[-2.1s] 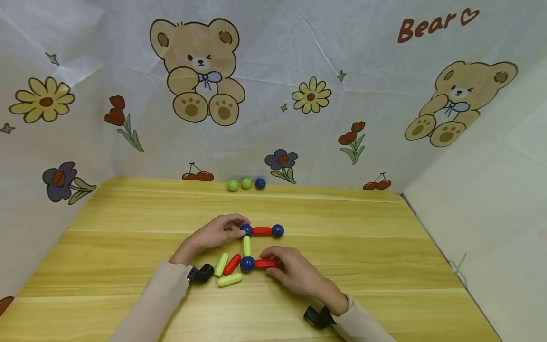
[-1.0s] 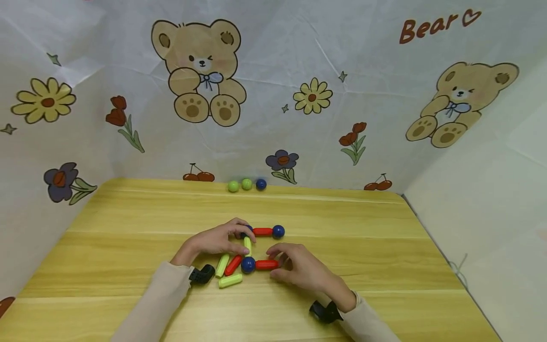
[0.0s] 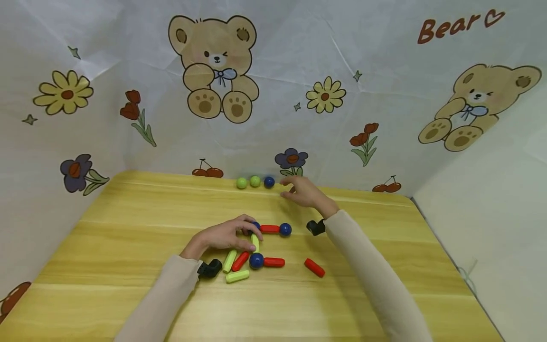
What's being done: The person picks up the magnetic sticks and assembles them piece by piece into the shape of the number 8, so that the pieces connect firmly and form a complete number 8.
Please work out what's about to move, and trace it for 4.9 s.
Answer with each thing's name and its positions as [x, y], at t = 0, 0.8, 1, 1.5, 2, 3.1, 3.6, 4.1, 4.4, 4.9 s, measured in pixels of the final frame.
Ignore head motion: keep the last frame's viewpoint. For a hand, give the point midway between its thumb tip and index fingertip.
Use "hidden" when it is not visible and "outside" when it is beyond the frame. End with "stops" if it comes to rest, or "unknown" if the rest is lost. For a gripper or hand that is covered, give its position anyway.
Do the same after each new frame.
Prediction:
blue magnetic ball: [269, 181] [273, 185] [281, 191] [292, 206] [296, 233] [290, 257] stops
left hand: [261, 246] [261, 246] [262, 245] [260, 236] [266, 229] [267, 266] [266, 264] stops
right hand: [284, 189] [275, 187] [281, 192] [292, 207] [295, 237] [289, 261] [288, 263] [295, 259] [303, 262] [311, 264]

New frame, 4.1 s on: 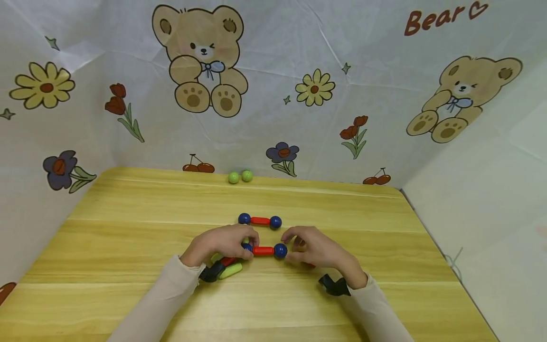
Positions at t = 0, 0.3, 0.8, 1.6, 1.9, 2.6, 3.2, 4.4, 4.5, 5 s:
red magnetic stick: [304, 258] [304, 258] [305, 256] [285, 224] [280, 230] [278, 234] [277, 234] [281, 239] stops
left hand: [256, 256] [257, 255] [258, 254] [258, 254] [258, 254] [259, 255] [250, 249] [237, 264] stops
right hand: [287, 252] [295, 255] [303, 257] [285, 225] [280, 227] [280, 227] [271, 236] [273, 249] [272, 247] [272, 253]

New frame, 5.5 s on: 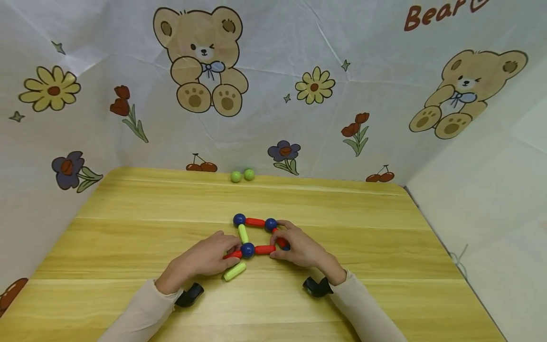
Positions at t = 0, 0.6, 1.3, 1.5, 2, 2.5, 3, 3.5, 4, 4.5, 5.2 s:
blue magnetic ball: [286, 247] [289, 244] [289, 247] [287, 251] [286, 253] [281, 252] [280, 252] [280, 251] [280, 247] [278, 242] [280, 234]
blue magnetic ball: [239, 219] [242, 215] [242, 217] [242, 217] [242, 217] [241, 217] [240, 218] [241, 215] [244, 212] [244, 211] [247, 206]
blue magnetic ball: [270, 224] [273, 222] [273, 224] [274, 224] [273, 222] [272, 220] [272, 220] [272, 219] [273, 217] [274, 212] [277, 207]
blue magnetic ball: [247, 250] [248, 245] [249, 248] [248, 247] [245, 247] [246, 247] [246, 248] [245, 246] [245, 243] [245, 239] [247, 233]
red magnetic stick: [255, 222] [258, 219] [258, 221] [258, 221] [257, 219] [256, 218] [255, 219] [257, 217] [258, 215] [259, 211] [262, 206]
red magnetic stick: [265, 250] [265, 246] [266, 249] [265, 249] [261, 250] [263, 251] [263, 251] [262, 249] [263, 245] [262, 242] [264, 234]
red magnetic stick: [280, 240] [283, 240] [284, 241] [283, 241] [280, 239] [276, 238] [276, 237] [275, 234] [276, 232] [276, 228] [278, 219]
red magnetic stick: [234, 255] [230, 256] hidden hidden hidden hidden hidden [223, 265] stops
lime green magnetic stick: [243, 234] [245, 229] [245, 230] [245, 229] [244, 228] [242, 229] [242, 230] [243, 230] [244, 227] [244, 226] [247, 218]
left hand: [242, 259] [239, 262] [255, 249] [254, 249] [252, 248] [252, 249] [254, 250] [250, 234] [253, 234] [252, 231] [220, 231]
right hand: [275, 254] [274, 250] [275, 250] [274, 250] [277, 248] [272, 245] [272, 245] [277, 243] [278, 240] [277, 237] [276, 236]

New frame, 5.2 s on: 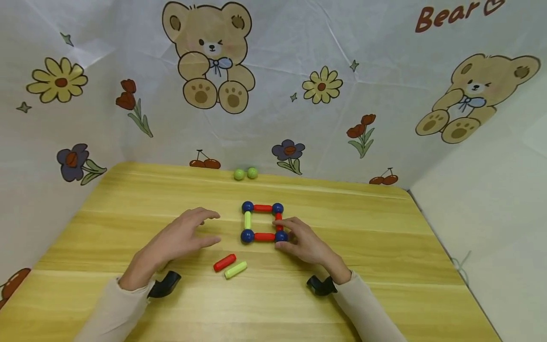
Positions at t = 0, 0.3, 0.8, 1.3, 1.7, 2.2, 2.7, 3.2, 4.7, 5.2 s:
lime green magnetic stick: [167, 258] [167, 258] [169, 253] [206, 242] [231, 243] [247, 246] stops
left hand: [223, 229] [192, 252] [179, 260] [214, 243] [241, 247] [254, 251] [256, 250] [256, 253] [232, 216] [241, 175]

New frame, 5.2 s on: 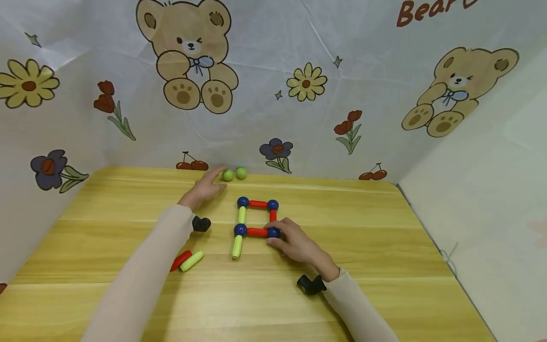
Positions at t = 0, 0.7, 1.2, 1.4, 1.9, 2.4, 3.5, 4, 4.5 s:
green magnetic ball: [227, 175] [224, 195] [218, 215] [215, 221] [220, 245] [226, 262] [233, 268] stops
left hand: [229, 176] [233, 198] [229, 219] [226, 224] [230, 250] [236, 266] [248, 267] [247, 261] [219, 247]

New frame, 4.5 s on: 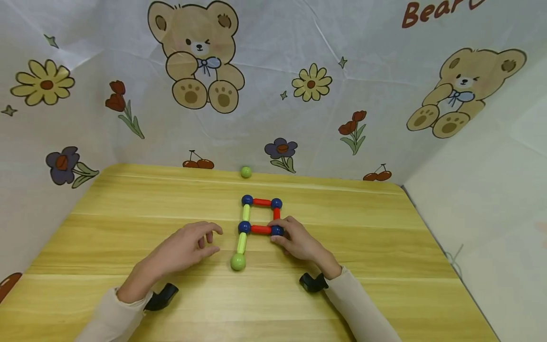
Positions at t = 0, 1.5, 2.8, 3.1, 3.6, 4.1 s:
lime green magnetic stick: hidden [216, 246] [255, 265] stops
left hand: [224, 244] [221, 252] [254, 267] [253, 266] [256, 268] [253, 271]

